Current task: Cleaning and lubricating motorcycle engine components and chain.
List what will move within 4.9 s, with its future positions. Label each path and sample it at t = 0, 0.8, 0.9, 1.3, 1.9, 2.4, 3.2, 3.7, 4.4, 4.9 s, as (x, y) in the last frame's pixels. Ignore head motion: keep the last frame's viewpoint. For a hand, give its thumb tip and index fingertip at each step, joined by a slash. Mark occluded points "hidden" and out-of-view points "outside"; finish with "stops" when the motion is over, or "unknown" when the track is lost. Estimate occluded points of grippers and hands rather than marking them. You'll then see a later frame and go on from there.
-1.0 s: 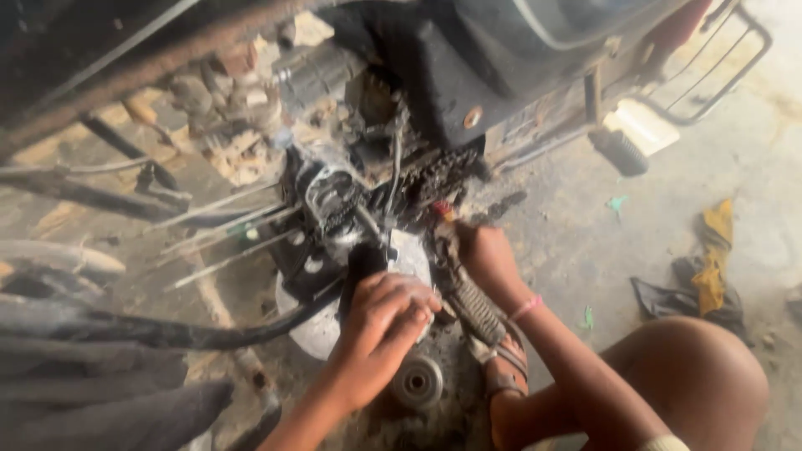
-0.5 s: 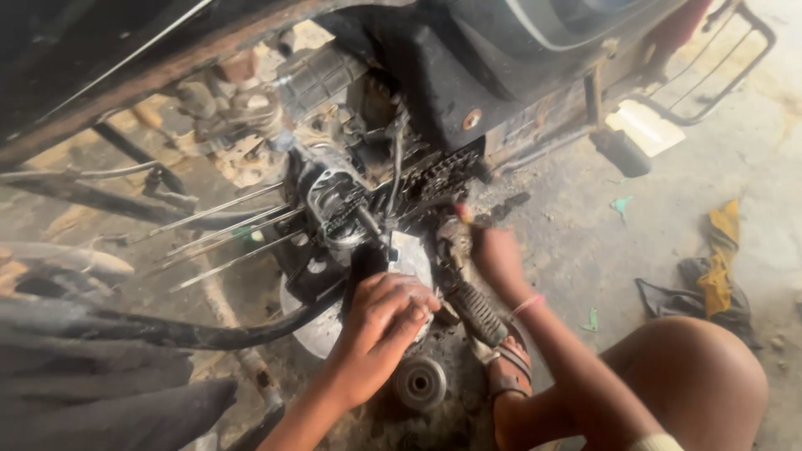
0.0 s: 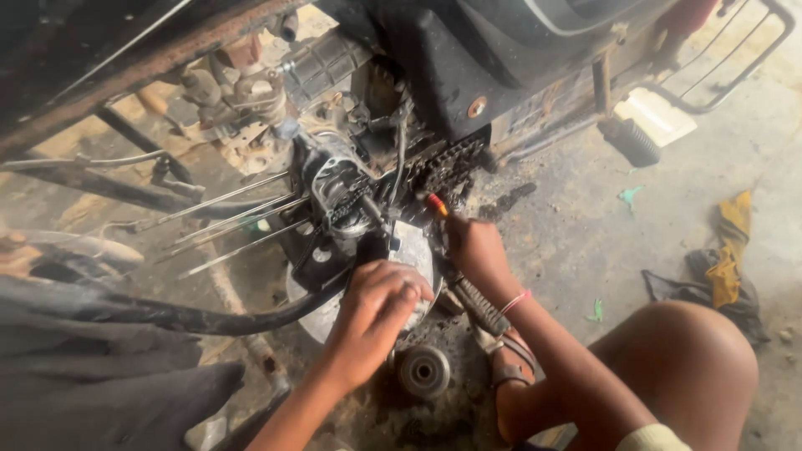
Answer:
small brush with red and yellow handle: (437, 205) (457, 170) (482, 150) (442, 184) (480, 193) (441, 208) (461, 201) (475, 184) (442, 213) (467, 198)
right hand: (451, 235)/(446, 227) (471, 189)/(470, 182) (485, 174)/(485, 174) (450, 217)/(449, 212) (494, 210)/(490, 215) (456, 232)/(448, 224) (477, 219)/(474, 219) (487, 208)/(480, 204) (468, 232)/(461, 223) (480, 224)/(473, 215)

